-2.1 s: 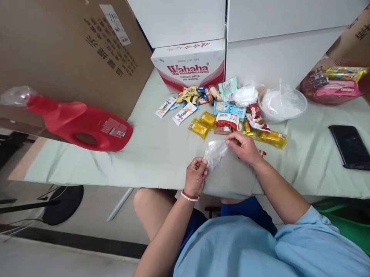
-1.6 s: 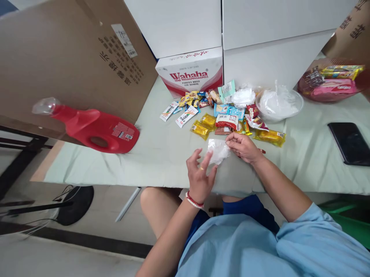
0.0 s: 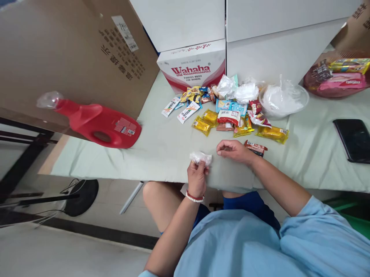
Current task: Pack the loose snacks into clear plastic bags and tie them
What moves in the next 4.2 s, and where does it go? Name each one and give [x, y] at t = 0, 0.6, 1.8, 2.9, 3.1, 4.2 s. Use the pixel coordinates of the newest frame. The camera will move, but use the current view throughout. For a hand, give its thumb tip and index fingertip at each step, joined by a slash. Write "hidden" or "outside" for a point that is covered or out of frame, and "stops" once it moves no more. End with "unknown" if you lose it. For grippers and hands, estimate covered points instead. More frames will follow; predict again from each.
clear plastic bag: [201, 158] [210, 154] [211, 160] [216, 165] [223, 171] [226, 187]
left hand: [206, 157]/[204, 161] [207, 159]/[204, 162] [196, 157]/[192, 160] [202, 167]/[201, 167] [209, 173]/[214, 173] [211, 166]/[215, 171]
right hand: [216, 154]/[218, 154] [220, 151]/[223, 150] [222, 164]/[218, 162] [227, 141]/[231, 145] [219, 155]/[226, 166] [216, 175]/[222, 179]

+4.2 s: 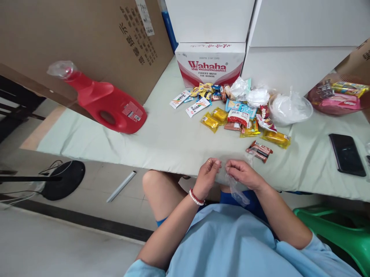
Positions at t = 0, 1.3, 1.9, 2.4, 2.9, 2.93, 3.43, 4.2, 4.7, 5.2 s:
clear plastic bag: [232, 181] [238, 177] [221, 164] [215, 158] [219, 152] [219, 152] [224, 163] [228, 158] stops
left hand: [221, 160]/[222, 166] [213, 154]/[210, 157] [200, 144]/[199, 150] [191, 138]/[189, 140] unknown
right hand: [224, 169]/[229, 173] [230, 168]/[233, 174] [223, 159]/[227, 161] [232, 154]/[235, 150] [228, 155]/[231, 155] [227, 156]/[230, 156] [245, 150]/[249, 151] [252, 155]/[251, 153] [318, 102]/[319, 102] unknown

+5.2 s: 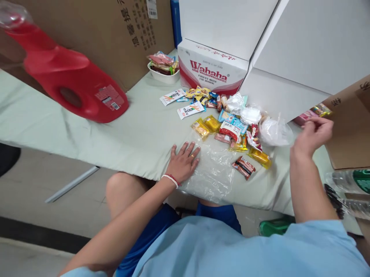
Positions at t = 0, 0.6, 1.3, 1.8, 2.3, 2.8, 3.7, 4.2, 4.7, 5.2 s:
clear plastic bag: [212, 171] [205, 169] [203, 170] [210, 166] [208, 177] [201, 173] [206, 175] [206, 177] [203, 178] [201, 179]
red and white snack packet: [230, 132] [230, 132] [230, 132] [233, 127] [202, 164] stops
dark brown snack packet: hidden hidden hidden hidden hidden hidden [218, 112] [203, 147] [199, 153] [200, 164]
left hand: [198, 159]/[201, 148] [179, 158]/[179, 148] [191, 158]/[193, 146] [194, 164]/[193, 147] stops

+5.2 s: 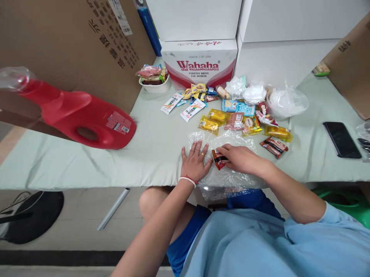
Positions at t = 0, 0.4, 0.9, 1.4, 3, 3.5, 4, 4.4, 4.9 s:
clear plastic bag: [225, 171] [226, 171] [224, 171] [224, 163] [221, 148] [220, 149] [220, 151] [219, 155] [218, 156]
red and white snack packet: [221, 164] [221, 164] [221, 164] [221, 164] [231, 156] [231, 156] [231, 156] [229, 157] [222, 158]
dark brown snack packet: [220, 158] [223, 150] [220, 155] [224, 152] [227, 151] [228, 152] [227, 152] [227, 156] [220, 157]
left hand: [210, 158]/[209, 144] [211, 158]/[209, 144] [210, 158]/[208, 143] [197, 165]/[197, 150] [222, 160]/[228, 150] [223, 160]/[229, 151] [222, 160]/[228, 151] [221, 162]/[229, 154] [189, 151]/[188, 148]
right hand: [227, 163]/[218, 152] [226, 157]/[220, 145] [227, 162]/[218, 147] [250, 190]/[242, 177] [227, 128]/[225, 123] [223, 129]/[219, 124] [221, 134]/[220, 135] [231, 154]/[220, 154] [231, 162]/[218, 164]

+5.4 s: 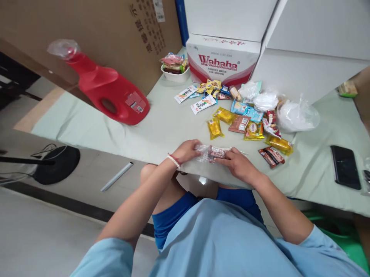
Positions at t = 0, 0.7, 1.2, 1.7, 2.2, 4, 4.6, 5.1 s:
clear plastic bag: [215, 154] [229, 156] [230, 155] [218, 149] [232, 154] [332, 92] [323, 100] [314, 108]
clear plastic bag: hidden hidden hidden hidden hidden hidden [293, 87] [233, 173]
red and white snack packet: [218, 155] [222, 155] [225, 155] [218, 151] [232, 154] hidden hidden hidden
dark brown snack packet: [217, 153] [222, 153] [224, 154] [218, 149] [231, 154] hidden hidden hidden
left hand: [204, 156]/[203, 148] [221, 160]/[226, 150] [221, 164]/[227, 150] [209, 156]/[211, 151] [243, 175]/[246, 162] [203, 156]/[206, 153] [204, 156]/[206, 154] [229, 177]/[231, 175]
right hand: [225, 161]/[213, 161] [245, 169]/[236, 168] [241, 155]/[240, 156] [222, 145]/[220, 147] [242, 154]/[239, 157] [314, 98]/[313, 98] [287, 98]/[290, 104] [232, 168]/[233, 173]

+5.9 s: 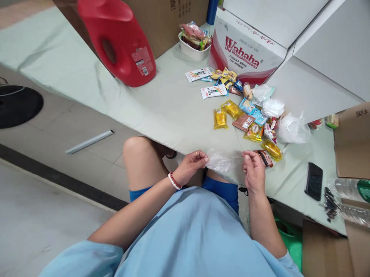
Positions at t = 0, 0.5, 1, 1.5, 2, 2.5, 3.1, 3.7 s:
clear plastic bag: [224, 162] [216, 154] [215, 159] [227, 160] [227, 157] [227, 167] [229, 154] [219, 148]
left hand: [210, 159]/[206, 160] [207, 149]/[201, 151] [212, 153]/[208, 153] [209, 153]/[203, 154] [197, 145]/[193, 144] [210, 139]/[213, 131] [213, 134]/[209, 140] [201, 131]/[198, 134]
right hand: [240, 156]/[241, 153] [231, 168]/[226, 166] [221, 166]/[221, 163] [248, 159]/[248, 160] [258, 159]/[259, 159] [250, 174]/[250, 178] [264, 166]/[264, 166] [270, 158]/[265, 149]

